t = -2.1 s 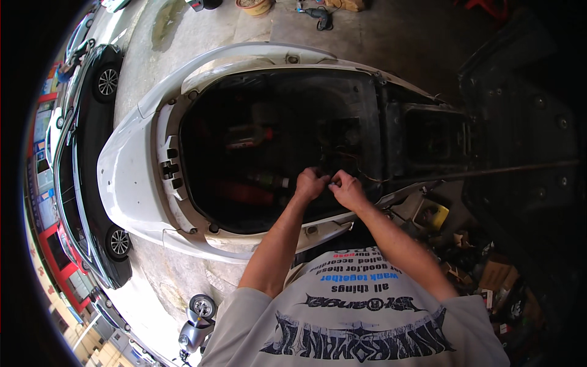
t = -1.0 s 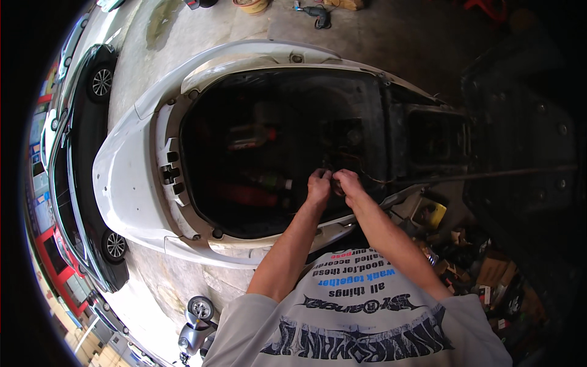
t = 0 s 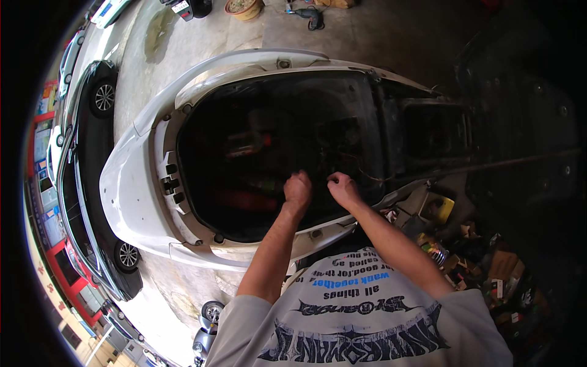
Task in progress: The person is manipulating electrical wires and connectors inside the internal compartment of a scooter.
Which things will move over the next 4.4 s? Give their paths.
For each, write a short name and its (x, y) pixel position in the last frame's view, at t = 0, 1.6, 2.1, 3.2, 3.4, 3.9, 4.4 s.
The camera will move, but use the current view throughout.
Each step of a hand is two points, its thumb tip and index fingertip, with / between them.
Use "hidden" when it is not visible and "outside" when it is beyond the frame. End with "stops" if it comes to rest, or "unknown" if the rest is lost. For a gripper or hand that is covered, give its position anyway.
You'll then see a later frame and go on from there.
red and yellow wire harness with connectors: (321, 172) (336, 163) (329, 183) (342, 172) (343, 164) (341, 166) (339, 171)
roll of black electrical tape: (334, 182) hidden hidden hidden hidden hidden (374, 193)
left hand: (306, 179)/(303, 179) (331, 157)/(333, 159) (317, 180)/(312, 184) (321, 187)/(324, 183) (328, 178)/(330, 174) (352, 180)/(357, 166) (344, 193)/(352, 186)
right hand: (331, 181)/(330, 178) (344, 169)/(342, 172) (347, 212)/(347, 209) (374, 189)/(370, 183) (388, 189)/(384, 183) (394, 199)/(393, 192) (368, 174)/(372, 163)

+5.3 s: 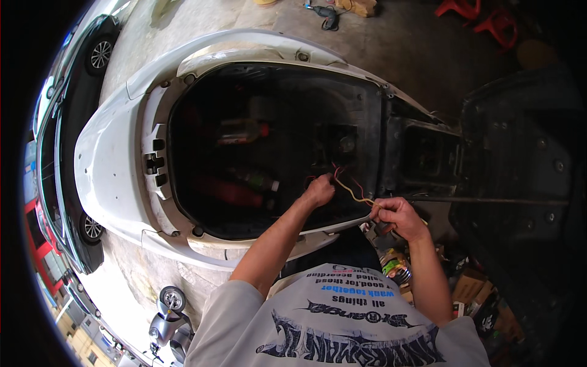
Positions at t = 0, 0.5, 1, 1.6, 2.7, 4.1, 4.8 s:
red and yellow wire harness with connectors: (347, 186) (347, 210) (342, 213) (322, 205) (308, 179) (316, 198) (333, 209)
roll of black electrical tape: (384, 227) hidden hidden hidden hidden hidden (355, 233)
left hand: (331, 185)/(333, 180) (334, 180)/(340, 179) (332, 175)/(330, 176) (282, 183)/(286, 178) (263, 168)/(266, 160) (291, 191)/(299, 191) (314, 207)/(312, 198)
right hand: (379, 211)/(374, 214) (389, 255)/(383, 255) (381, 256)/(375, 254) (366, 224)/(363, 219) (377, 226)/(377, 220) (309, 227)/(311, 222) (360, 210)/(353, 216)

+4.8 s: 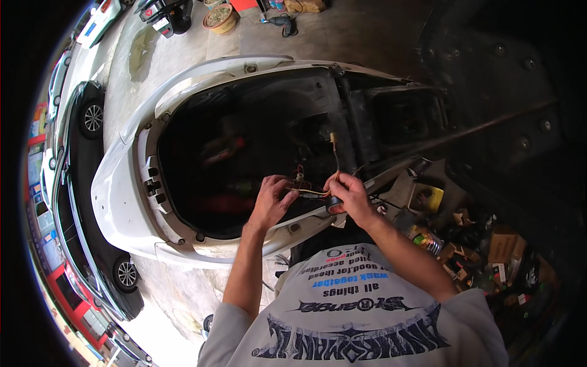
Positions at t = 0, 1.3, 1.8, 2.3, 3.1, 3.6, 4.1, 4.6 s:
red and yellow wire harness with connectors: (310, 190) (306, 189) (302, 194) (298, 191) (318, 192) (316, 192) stops
left hand: (294, 193)/(292, 185) (287, 194)/(285, 194) (281, 209)/(288, 206) (287, 201)/(292, 193) (298, 204)/(297, 204) (300, 203)/(300, 198) (292, 185)/(293, 175) (300, 187)/(300, 180)
right hand: (332, 183)/(328, 190) (333, 174)/(332, 176) (325, 187)/(323, 186) (321, 196)/(318, 194) (363, 185)/(365, 168) (359, 181)/(362, 166) (338, 172)/(335, 159) (331, 175)/(327, 168)

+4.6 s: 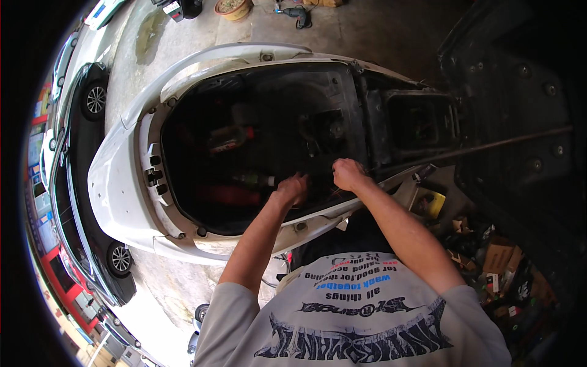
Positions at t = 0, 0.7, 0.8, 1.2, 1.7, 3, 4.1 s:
left hand: (308, 184)/(308, 177) (311, 183)/(311, 169) (311, 186)/(311, 172) (315, 176)/(312, 166) (332, 161)/(331, 156) (302, 180)/(306, 171) (302, 180)/(295, 176)
right hand: (340, 174)/(336, 167) (355, 172)/(353, 166) (365, 181)/(362, 177) (383, 210)/(379, 207) (386, 212)/(382, 209) (383, 210)/(378, 208) (381, 211)/(376, 209)

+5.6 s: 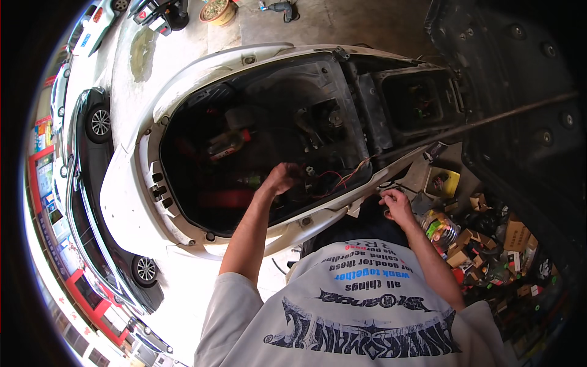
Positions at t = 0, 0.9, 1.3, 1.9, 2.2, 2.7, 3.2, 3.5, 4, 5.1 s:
roll of black electrical tape: (390, 215) (390, 213) (390, 214) (391, 214) (395, 219) (394, 218) (394, 217) (405, 218) (431, 223) (411, 249)
left hand: (299, 182)/(301, 175) (308, 193)/(306, 186) (306, 187)/(304, 179) (324, 161)/(320, 149) (342, 158)/(338, 153) (333, 171)/(334, 165) (338, 160)/(331, 155) (333, 155)/(330, 153) (313, 164)/(310, 158) (331, 203)/(332, 192)
right hand: (387, 197)/(382, 195) (387, 196)/(383, 195) (388, 196)/(382, 194) (389, 197)/(385, 195) (394, 202)/(389, 200) (392, 201)/(388, 199) (393, 202)/(389, 201) (404, 203)/(401, 202) (429, 216)/(429, 209) (412, 246)/(419, 240)

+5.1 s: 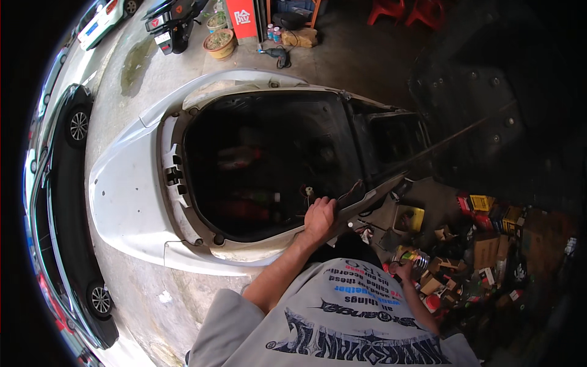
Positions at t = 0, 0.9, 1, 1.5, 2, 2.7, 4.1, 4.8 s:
roll of black electrical tape: (394, 269) (378, 276) (377, 275) (394, 265) (374, 275) (386, 262) hidden hidden
left hand: (334, 215)/(335, 205) (331, 212)/(333, 204) (330, 212)/(332, 204) (326, 211)/(328, 205) (319, 210)/(319, 200) (330, 213)/(332, 204) (327, 154)/(318, 150) (322, 148)/(317, 141)
right hand: (396, 265)/(401, 259) (374, 272)/(379, 273) (374, 271)/(379, 272) (395, 268)/(395, 269) (376, 275)/(373, 276) (392, 252)/(390, 251) (386, 292)/(385, 291) (383, 281)/(381, 280)

